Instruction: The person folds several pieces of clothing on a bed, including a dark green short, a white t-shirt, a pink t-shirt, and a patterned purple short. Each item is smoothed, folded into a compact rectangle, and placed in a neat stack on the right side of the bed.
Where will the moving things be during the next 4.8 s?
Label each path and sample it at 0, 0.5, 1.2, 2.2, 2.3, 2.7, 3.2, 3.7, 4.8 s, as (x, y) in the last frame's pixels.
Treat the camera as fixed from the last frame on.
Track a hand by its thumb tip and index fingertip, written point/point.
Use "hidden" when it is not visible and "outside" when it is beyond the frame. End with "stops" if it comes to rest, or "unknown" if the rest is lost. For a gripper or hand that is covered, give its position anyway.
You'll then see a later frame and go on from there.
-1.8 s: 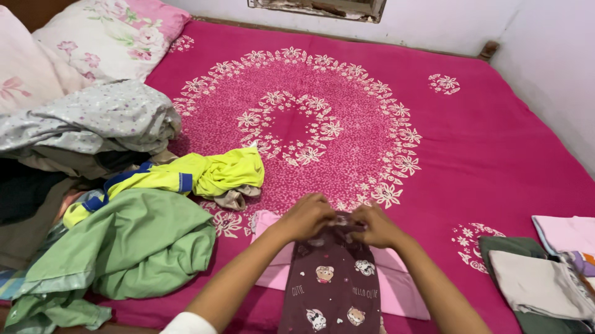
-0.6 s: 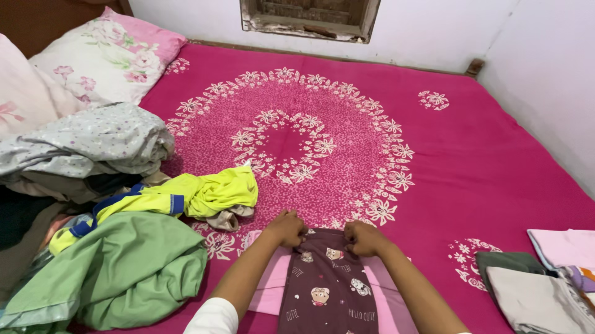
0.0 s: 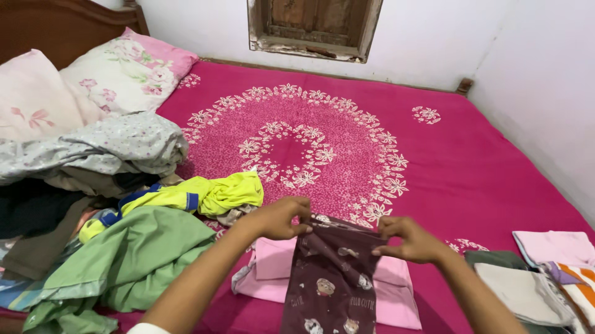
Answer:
dark purple patterned shorts: (333, 280) (371, 264) (367, 254) (349, 271) (348, 273) (349, 269) (344, 274) (349, 274) (342, 269)
left hand: (309, 232)/(303, 228) (341, 246)/(337, 232) (332, 174)/(337, 164) (320, 233)/(324, 230) (321, 233)/(325, 230) (328, 279)/(314, 282) (304, 280)/(296, 282) (323, 260)/(306, 253) (320, 247)/(309, 245)
right hand: (375, 256)/(388, 250) (445, 224)/(440, 216) (420, 192)/(418, 173) (383, 251)/(386, 245) (374, 250)/(379, 242) (378, 273)/(389, 267) (357, 288)/(361, 272) (377, 258)/(383, 266) (361, 254)/(368, 260)

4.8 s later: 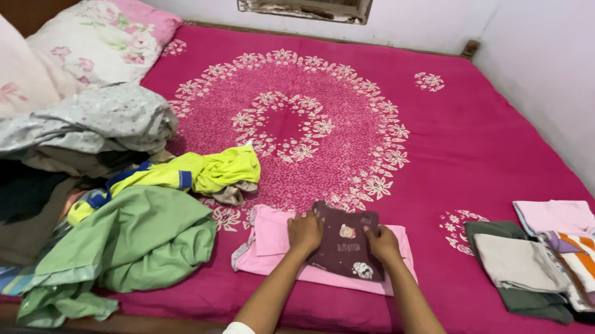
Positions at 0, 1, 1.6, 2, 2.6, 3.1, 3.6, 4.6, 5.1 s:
dark purple patterned shorts: (346, 241) (288, 243) (288, 244) (288, 244) hidden hidden hidden hidden hidden
pink cartoon t-shirt: (311, 264) (311, 264) (354, 259) (336, 258) (243, 273) (235, 263) (254, 252) (276, 252) (268, 248)
left hand: (324, 219)/(312, 218) (301, 238)/(293, 217) (391, 304)/(393, 266) (361, 251)/(357, 230) (249, 259)/(250, 245) (259, 238)/(256, 218) (274, 218)/(262, 199) (257, 227)/(264, 221) (318, 260)/(308, 233)
right hand: (365, 227)/(372, 232) (312, 234)/(325, 235) (399, 245)/(415, 249) (378, 216)/(376, 219) (257, 210)/(265, 208) (273, 205)/(273, 194) (303, 225)/(315, 208) (310, 279)/(302, 273) (308, 231)/(310, 214)

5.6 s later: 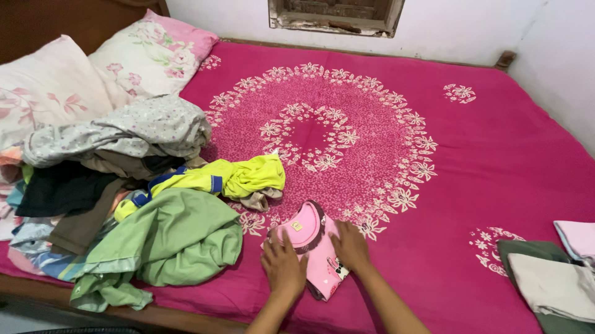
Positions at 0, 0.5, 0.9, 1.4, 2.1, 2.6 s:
pink cartoon t-shirt: (313, 250) (330, 256) (386, 287) (551, 285) outside outside
left hand: (307, 255)/(279, 230) (316, 255)/(277, 227) (368, 281)/(360, 275) (515, 271)/(503, 228) outside outside
right hand: (331, 234)/(338, 222) (342, 239)/(349, 243) (413, 277)/(410, 275) (586, 305)/(579, 294) outside outside

